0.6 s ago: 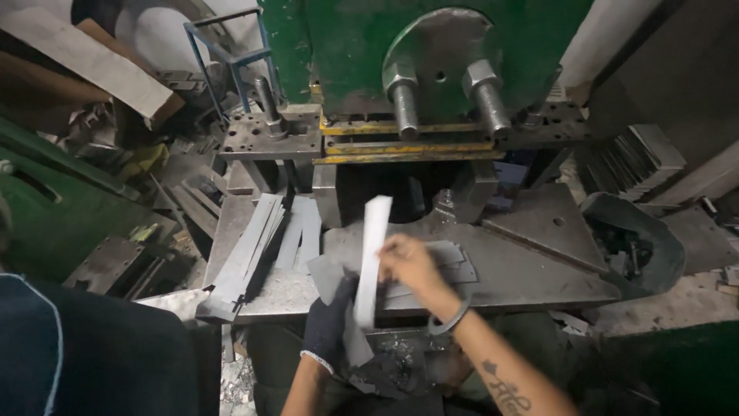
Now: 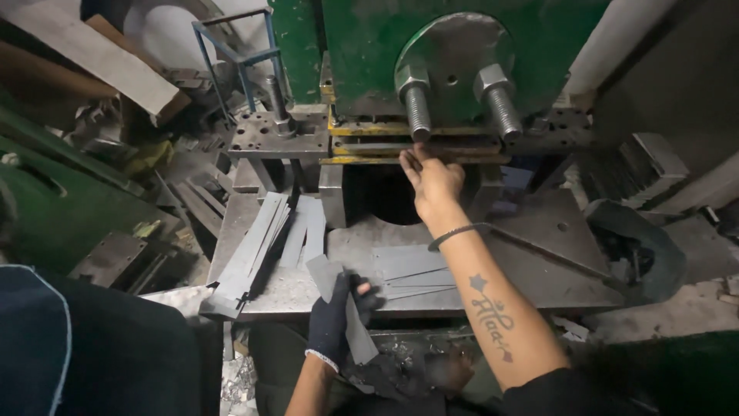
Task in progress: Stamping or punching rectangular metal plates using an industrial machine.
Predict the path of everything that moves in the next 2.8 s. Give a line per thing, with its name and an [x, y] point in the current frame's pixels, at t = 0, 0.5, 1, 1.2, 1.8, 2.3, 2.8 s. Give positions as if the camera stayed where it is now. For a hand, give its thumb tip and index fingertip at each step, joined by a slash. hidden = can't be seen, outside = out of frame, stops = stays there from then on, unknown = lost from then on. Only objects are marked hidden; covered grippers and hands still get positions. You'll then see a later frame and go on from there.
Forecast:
grey metal strip: [404, 147] [398, 162] [420, 338] [412, 355] hidden hidden hidden
grey metal strip: hidden hidden hidden hidden [366, 297] [410, 151] [408, 148]
left hand: [341, 277]/[356, 280] [343, 277]/[360, 284] [349, 279]/[353, 272] [348, 294]/[360, 276] [360, 290]/[361, 289] [348, 272]/[355, 275] [343, 272]/[354, 277]
right hand: [422, 149]/[426, 153] [425, 171]/[426, 170] [424, 346]/[426, 349] [419, 362]/[421, 364] [370, 293]/[373, 287] [429, 163]/[429, 162] [427, 155]/[431, 154]

